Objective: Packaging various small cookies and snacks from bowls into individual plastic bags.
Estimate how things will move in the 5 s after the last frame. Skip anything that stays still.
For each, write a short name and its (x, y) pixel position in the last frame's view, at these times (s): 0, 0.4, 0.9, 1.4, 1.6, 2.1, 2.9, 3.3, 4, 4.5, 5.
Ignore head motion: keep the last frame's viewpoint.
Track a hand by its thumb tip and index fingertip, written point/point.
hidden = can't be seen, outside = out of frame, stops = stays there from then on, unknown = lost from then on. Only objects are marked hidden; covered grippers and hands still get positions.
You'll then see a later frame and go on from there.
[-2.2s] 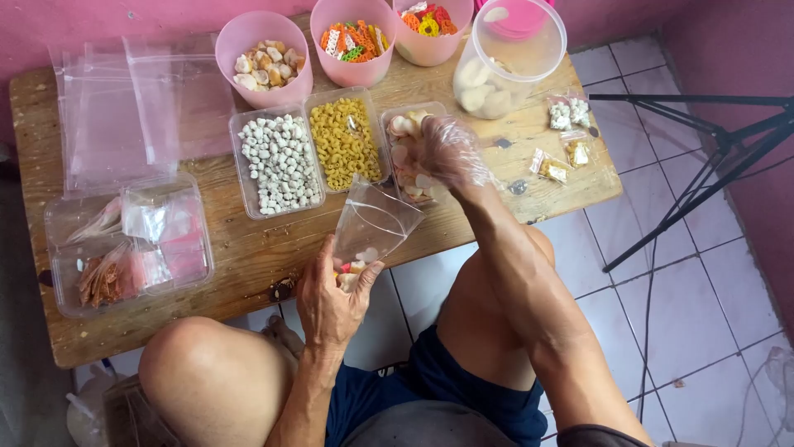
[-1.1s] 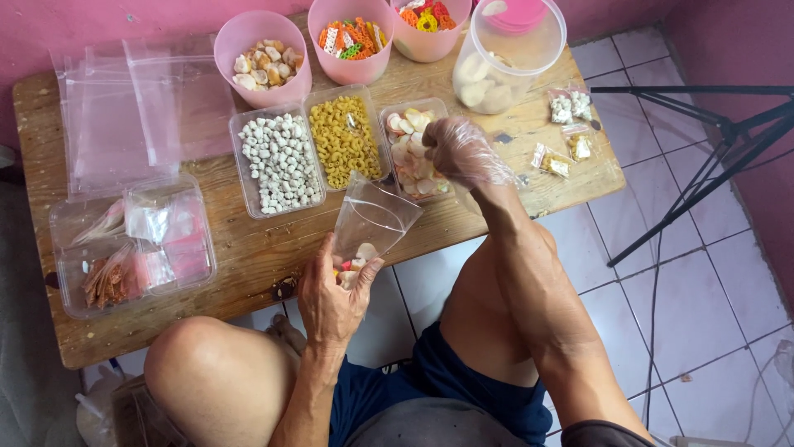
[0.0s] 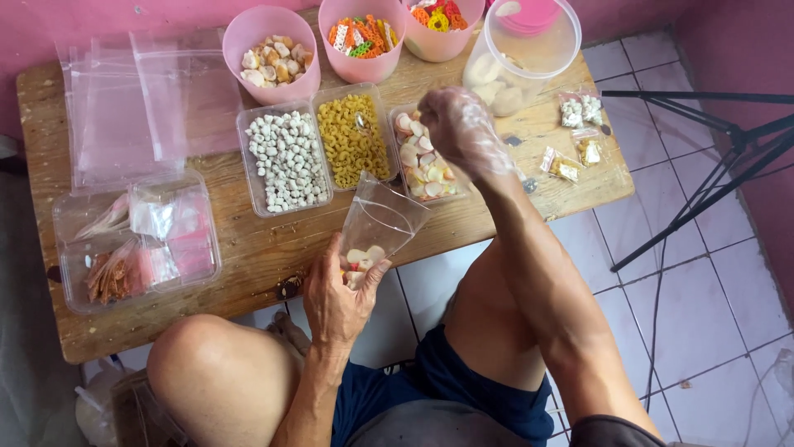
round pale cracker: hidden hidden (396, 181) (370, 245) (369, 244) (370, 244) hidden hidden hidden hidden hidden
round yellowish cracker: hidden hidden hidden hidden hidden (412, 159) (364, 239) stops
right hand: (420, 119)/(422, 115) (414, 127)/(416, 133) (397, 175)/(400, 170) (396, 114)/(393, 123) (423, 140)/(427, 138) (406, 148)/(416, 146) (430, 142)/(430, 136) (440, 142)/(431, 134) (423, 152)/(422, 139) (410, 140)/(425, 133) (418, 144)/(421, 133)

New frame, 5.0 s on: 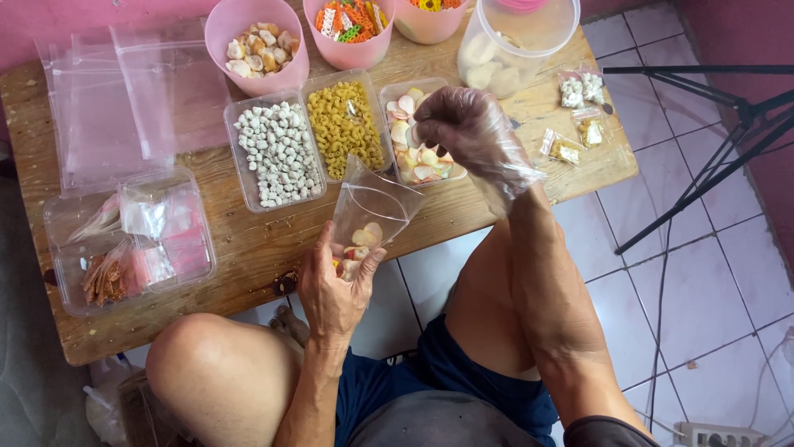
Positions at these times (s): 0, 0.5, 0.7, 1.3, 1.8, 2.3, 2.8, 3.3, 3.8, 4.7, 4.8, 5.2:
round pink-edged cracker: (413, 137) (376, 191) (371, 231) (371, 233) hidden hidden hidden hidden hidden hidden hidden hidden
right hand: (413, 134)/(415, 122) (392, 162)/(373, 154) (418, 108)/(413, 108) (409, 126)/(403, 115) (400, 148)/(404, 136) (425, 126)/(422, 120) (434, 123)/(431, 122) (414, 124)/(407, 116) (434, 122)/(427, 109) (413, 120)/(413, 119) (400, 143)/(399, 139) (408, 128)/(404, 136)

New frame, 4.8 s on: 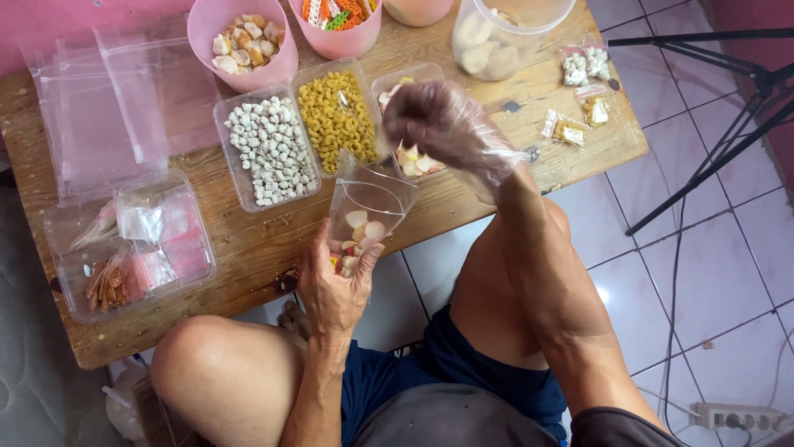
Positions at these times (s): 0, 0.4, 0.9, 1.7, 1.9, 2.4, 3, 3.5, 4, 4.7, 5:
clear zip bag of snacks: (367, 215) (368, 216) (368, 214) (368, 214) (367, 214) (368, 215) (367, 215) (367, 214) (367, 215) (338, 232) (324, 240)
round white cracker: hidden hidden (401, 109) (359, 216) (358, 215) (358, 217) (356, 217) hidden hidden hidden hidden
left hand: (381, 249)/(327, 220) (382, 251)/(329, 220) (381, 249)/(327, 219) (382, 249)/(328, 219) (381, 249)/(327, 219) (380, 249)/(328, 220) (381, 248)/(327, 219) (381, 248)/(327, 220) (384, 249)/(329, 220) (366, 257)/(291, 226) (386, 241)/(274, 228)
right hand: (386, 136)/(385, 132) (400, 118)/(396, 126) (408, 109)/(406, 103) (395, 101)/(403, 108) (420, 83)/(406, 86) (412, 96)/(406, 98) (426, 96)/(411, 94) (436, 125)/(425, 109) (435, 127)/(436, 118) (427, 111)/(440, 103) (345, 189)/(314, 201)

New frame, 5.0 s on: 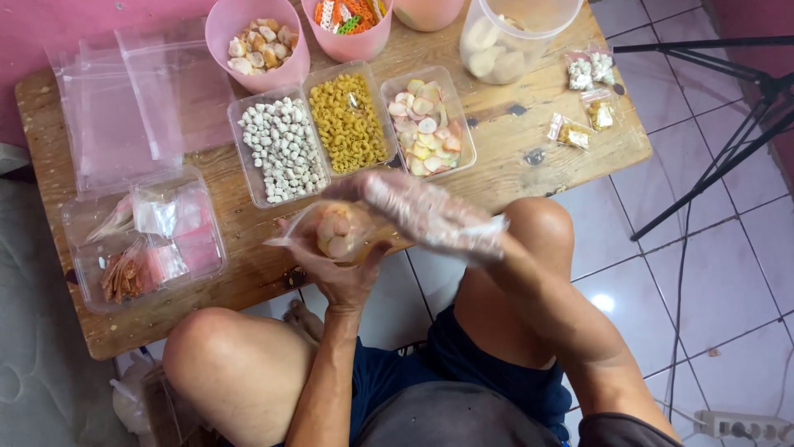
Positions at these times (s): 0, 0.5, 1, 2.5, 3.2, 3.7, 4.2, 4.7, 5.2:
clear zip bag of snacks: (333, 231) (318, 237) (337, 227) (335, 226) (343, 222) (345, 207) (351, 202) (352, 196) (352, 209)
small sachet of white snack balls: (602, 67) (602, 67) (602, 67) (602, 67) (602, 67) (587, 64) (522, 125) hidden hidden
left hand: (393, 234)/(285, 217) (368, 228)/(323, 224) (380, 235)/(300, 211) (378, 221)/(293, 209) (383, 235)/(334, 196) (398, 229)/(342, 196) (390, 227)/(340, 191) (388, 227)/(341, 182) (390, 229)/(340, 184)
right hand: (361, 172)/(326, 190) (348, 254)/(333, 209) (556, 168)/(554, 142) (338, 238)/(319, 243) (389, 136)/(381, 113) (548, 90)/(572, 72) (533, 137)/(527, 123) (346, 219)/(323, 209) (335, 236)/(333, 231)

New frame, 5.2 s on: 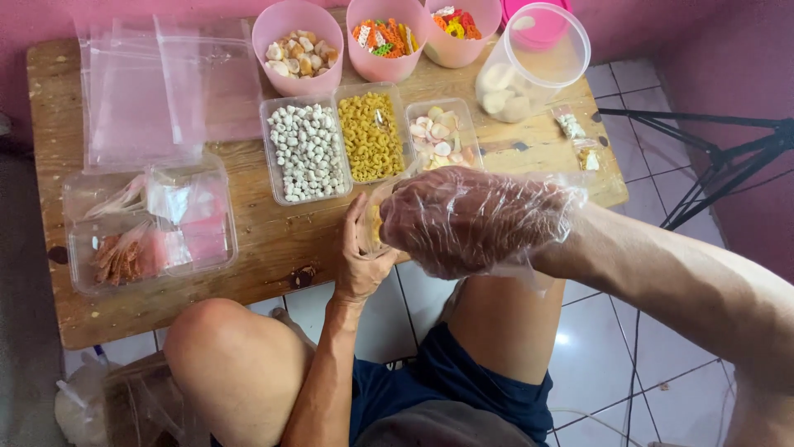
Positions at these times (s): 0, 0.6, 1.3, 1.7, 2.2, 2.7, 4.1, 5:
clear zip bag of snacks: (376, 220) (371, 228) (380, 210) (392, 204) (401, 200) stops
small sachet of pale seasoning powder: hidden hidden hidden hidden hidden hidden (79, 149) (287, 162)
left hand: (408, 244)/(370, 194) (405, 249)/(367, 192) (400, 240)/(357, 193) (414, 261)/(345, 183) (397, 249)/(341, 181) (104, 187)/(114, 171) (62, 158)/(34, 122) (314, 214)/(279, 144)
right hand: (407, 237)/(407, 231) (392, 331)/(426, 269) (389, 217)/(382, 209) (383, 286)/(426, 186) (360, 244)/(385, 183) (357, 246)/(397, 181) (364, 241)/(399, 172) (362, 250)/(415, 170)

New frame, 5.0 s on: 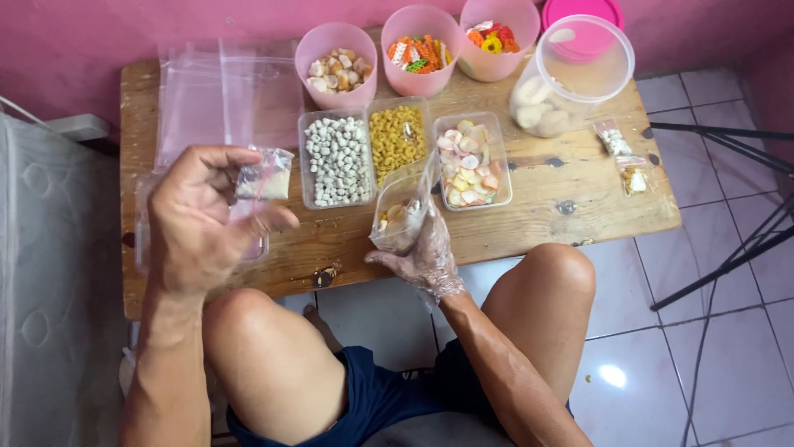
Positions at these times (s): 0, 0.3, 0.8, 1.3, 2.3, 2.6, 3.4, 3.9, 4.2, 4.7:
clear zip bag of snacks: (404, 209) (396, 211) (395, 211) (409, 212) (406, 226) (403, 231) (386, 246) (411, 233) (407, 230) (404, 229)
small sachet of pale seasoning powder: (264, 175) (320, 210) (362, 215) (412, 205) hidden hidden hidden hidden hidden hidden
left hand: (287, 221)/(258, 159) (312, 221)/(312, 191) (357, 230)/(322, 187) (395, 226)/(398, 223) (398, 220)/(393, 229) (382, 231)/(383, 253) (498, 255)/(448, 272) (469, 265)/(435, 243) (402, 213)/(364, 204) (145, 231)/(155, 228)
right hand: (366, 259)/(418, 183) (365, 258)/(413, 185) (367, 266)/(419, 186) (375, 255)/(419, 183) (373, 257)/(417, 205) (365, 266)/(419, 206) (360, 272)/(390, 215) (377, 261)/(406, 222) (369, 263)/(412, 211) (348, 261)/(409, 206)

